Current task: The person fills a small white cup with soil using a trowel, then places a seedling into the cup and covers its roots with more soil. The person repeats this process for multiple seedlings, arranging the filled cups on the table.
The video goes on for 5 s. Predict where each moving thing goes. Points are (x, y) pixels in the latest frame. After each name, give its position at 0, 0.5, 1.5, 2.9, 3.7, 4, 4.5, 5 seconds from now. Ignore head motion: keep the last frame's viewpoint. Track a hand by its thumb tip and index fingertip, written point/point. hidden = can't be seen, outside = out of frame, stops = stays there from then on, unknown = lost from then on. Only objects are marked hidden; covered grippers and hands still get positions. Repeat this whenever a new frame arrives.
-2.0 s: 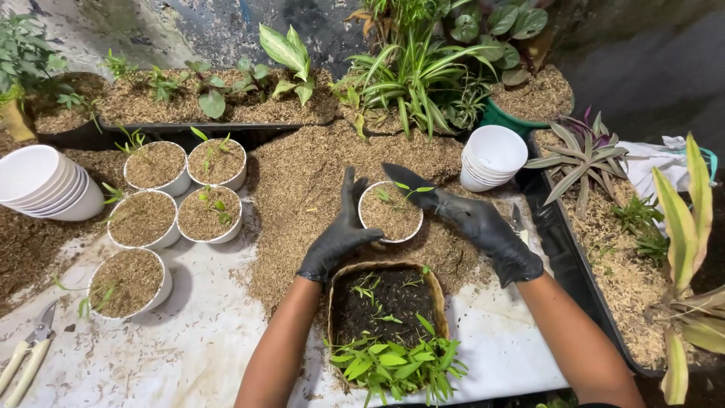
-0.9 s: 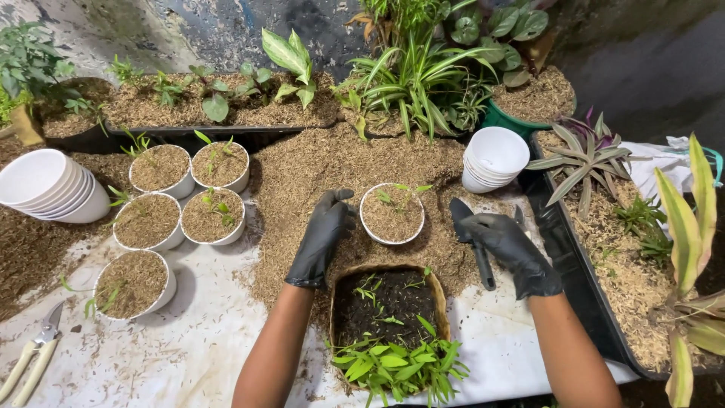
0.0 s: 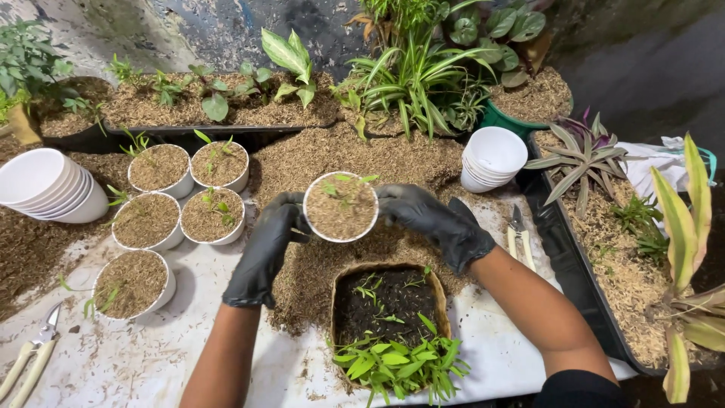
white cup with soil and seedling: (341, 207) (231, 262) (210, 271) stops
left hand: (300, 213)/(309, 203) (197, 254)/(206, 255) (99, 227)/(111, 206) (222, 210)/(219, 186) (351, 217)/(336, 181) stops
right hand: (376, 207)/(369, 199) (281, 265)/(274, 265) (245, 266)/(252, 283) (372, 193)/(361, 187) (396, 220)/(397, 191) (395, 222)/(399, 192) (481, 167)/(479, 156) (494, 176)/(491, 169)

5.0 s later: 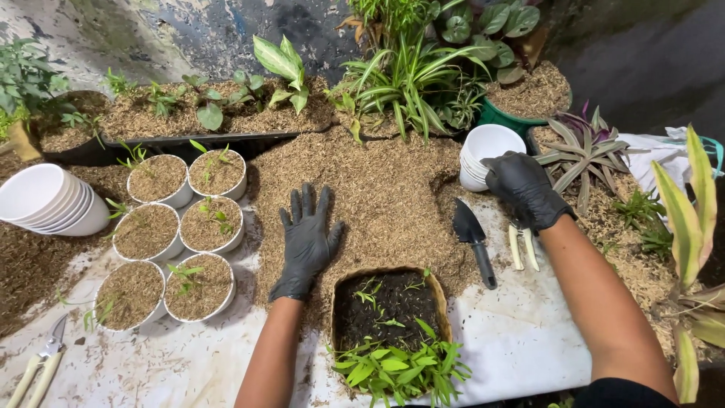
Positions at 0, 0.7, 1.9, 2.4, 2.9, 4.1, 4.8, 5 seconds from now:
black hand trowel: (475, 238) (475, 238) (475, 238) (475, 238) (475, 238) (455, 168) (457, 185) (459, 192)
white plastic cup: (494, 150) (500, 136) (353, 220) (369, 214) stops
left hand: (346, 222)/(328, 186) (344, 219)/(325, 184) (365, 260)/(332, 187) (375, 255)/(349, 175) (372, 258)/(354, 187) stops
right hand: (489, 175)/(486, 168) (501, 162)/(493, 150) (367, 253)/(374, 239) (380, 250)/(391, 239) (386, 253)/(383, 232) (457, 177)/(456, 171) (456, 195)/(457, 183) (458, 206)/(458, 196)

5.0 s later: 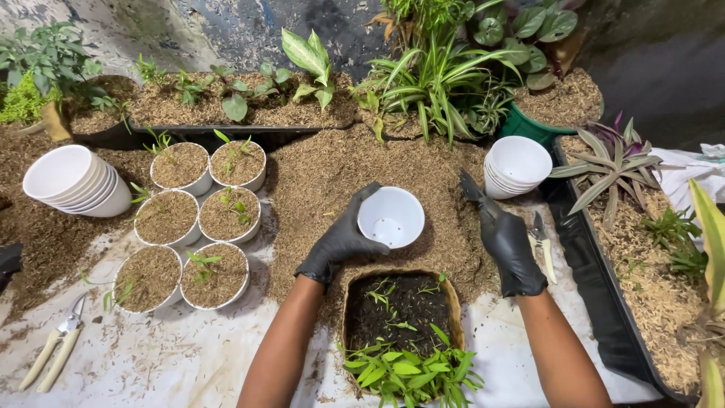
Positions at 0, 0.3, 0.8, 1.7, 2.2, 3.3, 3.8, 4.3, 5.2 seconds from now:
black hand trowel: (480, 198) (493, 221) (532, 254) (522, 247) (538, 252) (543, 249) (527, 245) (466, 225) (520, 262)
right hand: (479, 213)/(480, 202) (494, 235)/(498, 222) (549, 273)/(543, 250) (530, 248)/(525, 246) (551, 257)/(555, 258) (548, 256)/(555, 271) (538, 253)/(541, 252) (479, 241)/(479, 231) (525, 266)/(528, 265)

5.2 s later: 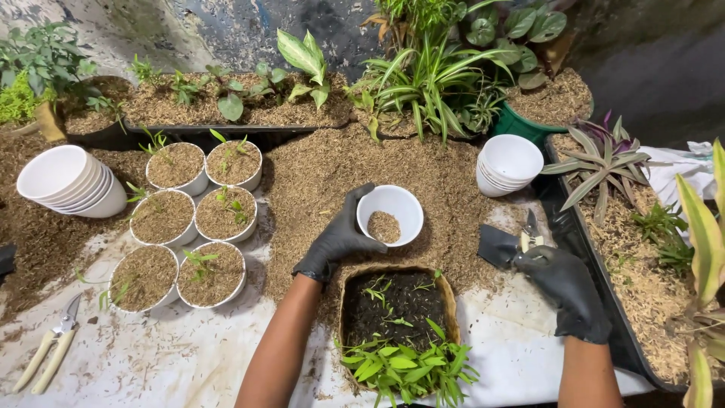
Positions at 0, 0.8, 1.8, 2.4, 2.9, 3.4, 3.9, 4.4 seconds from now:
black hand trowel: (514, 256) (468, 210) (520, 235) (474, 210) (516, 238) (514, 231) (475, 212) (517, 262)
right hand: (519, 260)/(522, 260) (483, 234)/(487, 217) (529, 246)/(532, 241) (494, 238)/(495, 224) (523, 241)/(522, 240) (522, 243)/(525, 236) (492, 238)/(497, 224) (529, 267)/(527, 268)

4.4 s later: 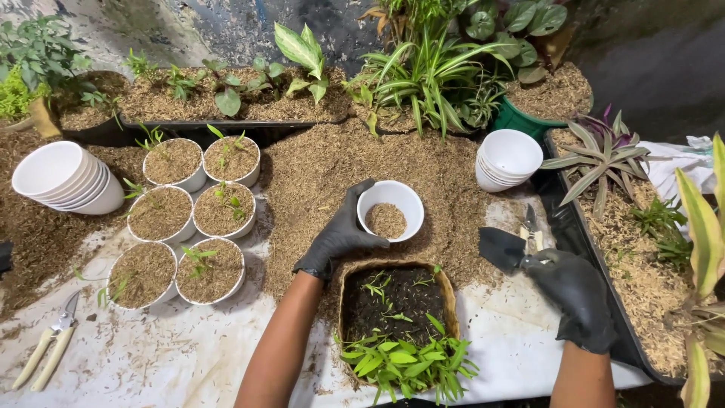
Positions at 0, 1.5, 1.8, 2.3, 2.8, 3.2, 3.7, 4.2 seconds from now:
black hand trowel: (517, 256) (513, 237) (514, 243) (454, 207) (484, 157) (394, 202) (400, 192) (397, 178)
right hand: (528, 261)/(526, 263) (520, 241)/(521, 242) (522, 246)/(522, 246) (471, 230)/(474, 212) (486, 157)/(479, 151) (392, 209)/(392, 206) (401, 197)/(391, 190) (397, 185)/(405, 189)

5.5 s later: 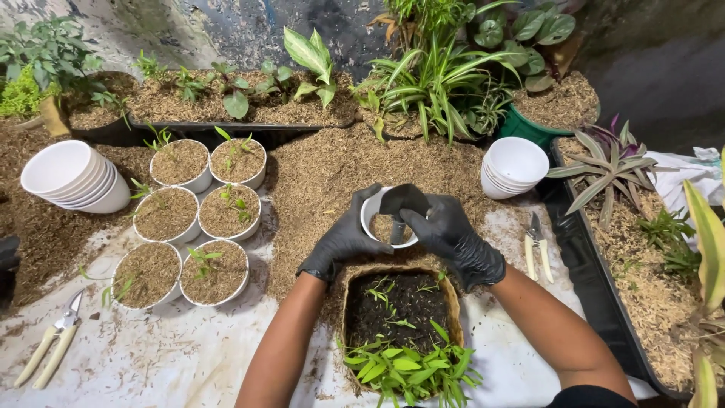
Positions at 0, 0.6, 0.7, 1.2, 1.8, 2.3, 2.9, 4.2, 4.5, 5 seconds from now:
black hand trowel: (401, 207) (421, 206) (419, 201) (413, 199) (398, 197) (405, 185) (390, 198) (421, 201) (407, 200) (401, 192)
right hand: (402, 213)/(409, 219) (411, 200)/(419, 204) (411, 197)/(413, 200) (412, 204)/(419, 210) (395, 203)/(401, 207) (410, 190)/(420, 199) (392, 206)/(397, 211) (417, 204)/(423, 214) (403, 203)/(414, 211) (389, 215)/(403, 198)

